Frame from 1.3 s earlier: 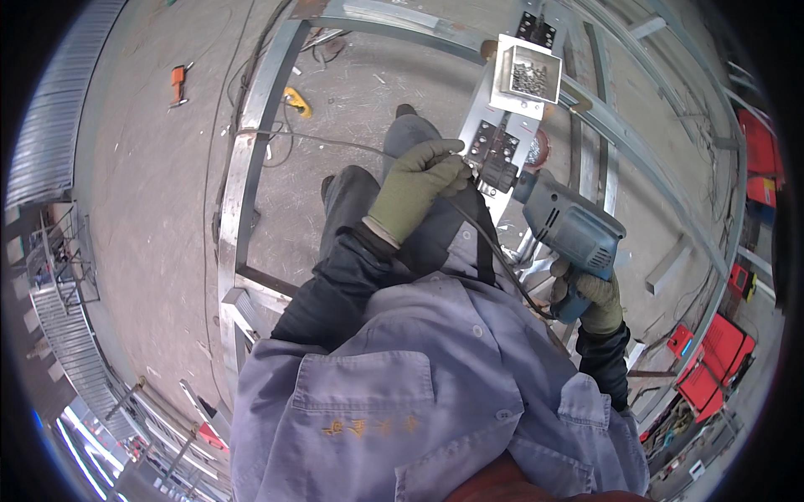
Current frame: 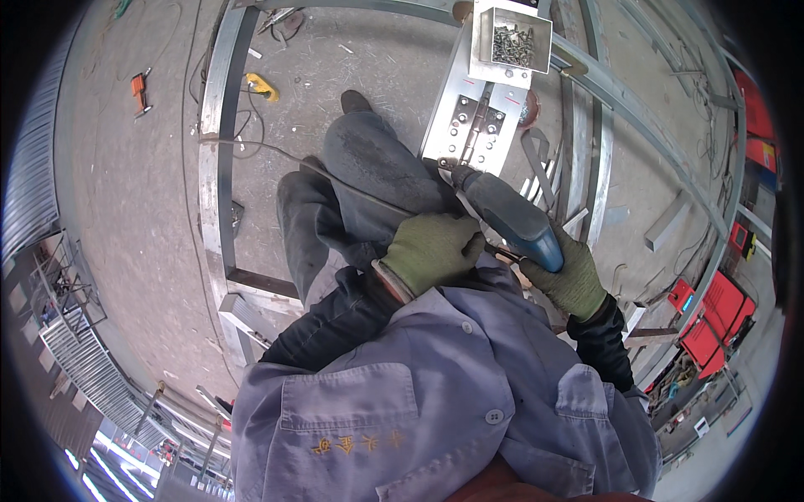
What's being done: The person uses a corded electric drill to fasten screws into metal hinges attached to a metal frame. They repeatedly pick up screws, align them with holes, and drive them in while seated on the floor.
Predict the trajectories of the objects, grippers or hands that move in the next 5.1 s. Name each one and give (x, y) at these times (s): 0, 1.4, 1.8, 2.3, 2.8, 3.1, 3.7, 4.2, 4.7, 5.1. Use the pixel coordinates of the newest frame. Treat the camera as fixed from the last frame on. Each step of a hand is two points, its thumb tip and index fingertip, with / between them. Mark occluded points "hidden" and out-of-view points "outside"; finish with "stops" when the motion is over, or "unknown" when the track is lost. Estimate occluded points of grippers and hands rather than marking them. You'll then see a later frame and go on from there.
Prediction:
blue-grey corded electric drill: (513, 217) (454, 193) (449, 178) (441, 171) (436, 168) (448, 176) (467, 190) stops
small metal screw: (443, 168) (442, 162) (443, 152) (441, 148) (441, 147) (443, 152) hidden hidden hidden hidden
left hand: (475, 241)/(470, 232) (508, 218)/(518, 184) (490, 209)/(500, 173) (456, 207)/(476, 165) (448, 208)/(469, 170) (485, 225)/(505, 176) (526, 235)/(547, 192) stops
right hand: (523, 264)/(535, 218) (471, 287)/(486, 261) (470, 274)/(487, 238) (469, 266)/(487, 237) (459, 264)/(473, 236) (480, 276)/(500, 254) (509, 271)/(514, 263) (513, 275)/(519, 263) (516, 268)/(526, 264) (514, 267)/(522, 268)

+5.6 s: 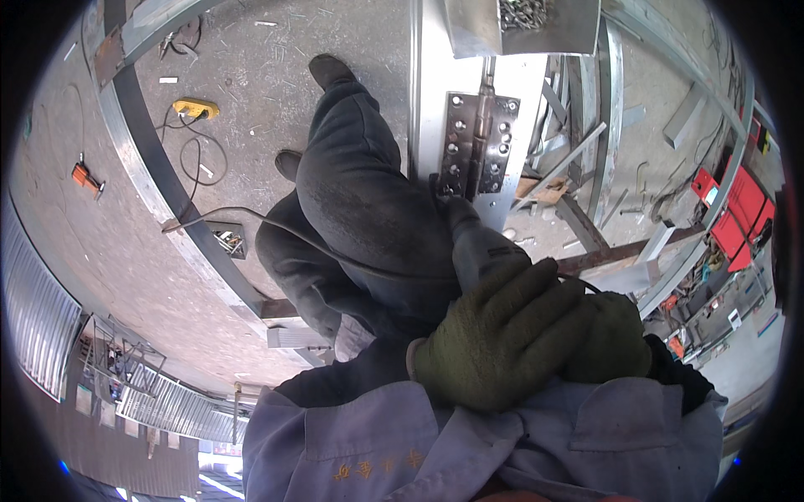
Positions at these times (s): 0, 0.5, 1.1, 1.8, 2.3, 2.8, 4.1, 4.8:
blue-grey corded electric drill: (484, 251) (472, 273) (556, 353) (556, 296) (567, 395) (532, 153) (539, 181) (539, 181)
left hand: (557, 346)/(584, 302) (549, 333)/(583, 293) (540, 283)/(565, 256) (534, 238)/(550, 204) (380, 332)/(357, 309) (329, 312)/(324, 294) (435, 371)/(428, 353) (450, 371)/(439, 345)
right hand: (549, 332)/(555, 318) (546, 330)/(554, 307) (561, 272)/(567, 236) (555, 247)/(537, 181) (590, 320)/(588, 276) (548, 147)/(516, 135) (490, 305)/(485, 264) (476, 346)/(465, 335)

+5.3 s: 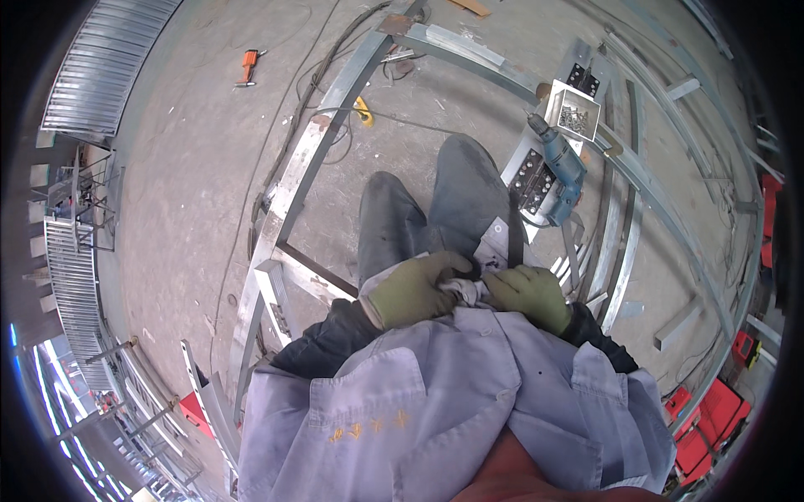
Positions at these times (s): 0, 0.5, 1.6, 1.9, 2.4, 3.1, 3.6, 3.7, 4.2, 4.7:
blue-grey corded electric drill: (562, 159) (562, 159) (562, 159) (562, 159) (562, 159) (560, 164) (564, 160) (560, 150) (565, 115) (605, 176)
left hand: (460, 295)/(469, 268) (462, 275)/(457, 275) (480, 264)/(476, 268) (446, 280)/(448, 275) (444, 271)/(442, 272) (403, 190)/(408, 195) (412, 121)/(411, 129) (418, 118)/(418, 126) (512, 59)/(527, 99) (601, 113)/(593, 154)
right hand: (495, 296)/(487, 277) (506, 283)/(494, 273) (503, 277)/(493, 268) (469, 276)/(458, 267) (484, 274)/(474, 260) (553, 198)/(567, 197) (567, 210)/(579, 207) (556, 207)/(570, 203) (524, 175)/(581, 197) (550, 199)/(548, 194)

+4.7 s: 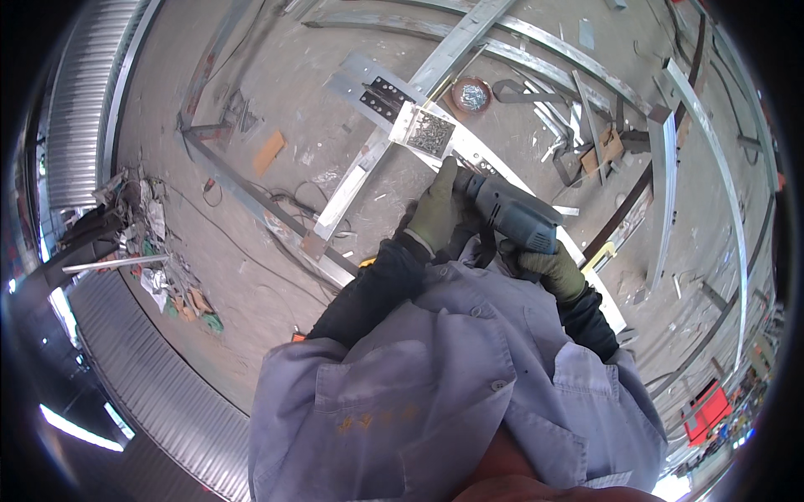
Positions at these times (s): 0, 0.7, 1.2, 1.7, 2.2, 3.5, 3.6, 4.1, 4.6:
blue-grey corded electric drill: (515, 215) (566, 241) (530, 298) (555, 321) (526, 274) (508, 249) (515, 252) (531, 261) (538, 268)
small metal screw: hidden hidden hidden hidden hidden (453, 131) (458, 130) (468, 138) (474, 150)
left hand: (447, 160)/(483, 174) (431, 144)/(430, 142) (443, 140)/(442, 137) (439, 141)/(436, 137) (431, 130)/(437, 131) (446, 123)/(457, 125) (449, 124)/(460, 124) (461, 130)/(471, 133) (467, 143)/(474, 145)
right hand: (521, 261)/(512, 237) (535, 296)/(535, 264) (479, 330)/(496, 304) (501, 342)/(524, 312) (474, 303)/(504, 280) (480, 297)/(499, 267) (482, 297)/(498, 270) (499, 309)/(510, 274) (517, 314)/(514, 278)

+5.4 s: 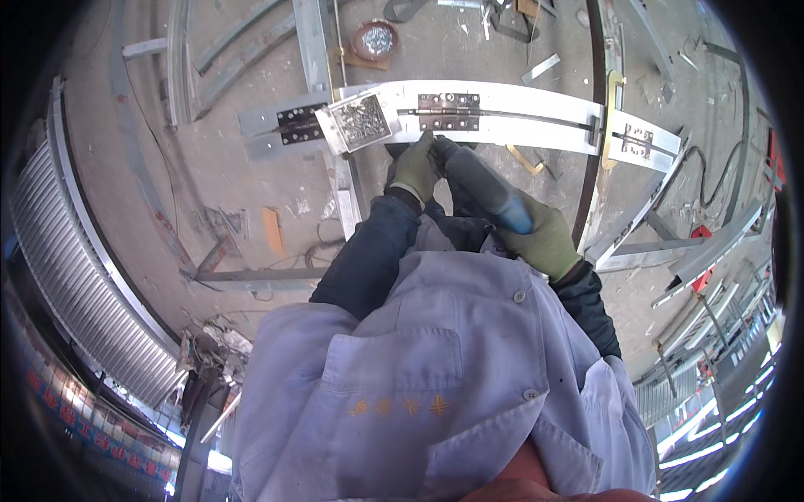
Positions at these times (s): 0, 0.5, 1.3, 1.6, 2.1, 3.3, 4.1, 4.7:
blue-grey corded electric drill: (484, 187) (456, 180) (456, 178) (455, 177) (446, 169) (497, 146) (424, 139) (420, 137)
left hand: (426, 132)/(441, 135) (432, 138)/(439, 141) (433, 152)/(435, 141) (435, 149)/(435, 140) (424, 139)/(433, 147) (482, 105)/(471, 123) (449, 144)/(449, 143) (444, 139)/(447, 139)
right hand: (499, 229)/(504, 193) (471, 215)/(480, 170) (468, 210)/(474, 166) (468, 207)/(473, 167) (452, 209)/(472, 164) (489, 159)/(494, 144) (463, 191)/(473, 161) (457, 190)/(463, 148)

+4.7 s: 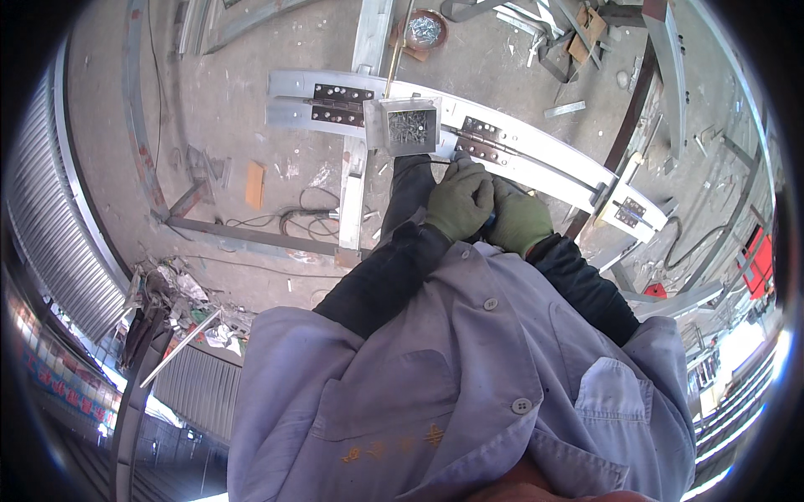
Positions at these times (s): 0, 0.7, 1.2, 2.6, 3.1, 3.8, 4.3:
blue-grey corded electric drill: (462, 167) (465, 168) (464, 167) (466, 163) (490, 173) (479, 182) (476, 185)
left hand: (487, 181)/(488, 180) (488, 183)/(489, 184) (489, 185)/(488, 182) (489, 181)/(489, 178) (485, 163)/(484, 157) (424, 140)/(415, 131) (423, 120)/(418, 118)
right hand: (480, 225)/(495, 187) (485, 227)/(494, 180) (483, 226)/(498, 191) (489, 220)/(497, 176) (513, 193)/(505, 163) (507, 201)/(504, 171) (506, 203)/(501, 171)

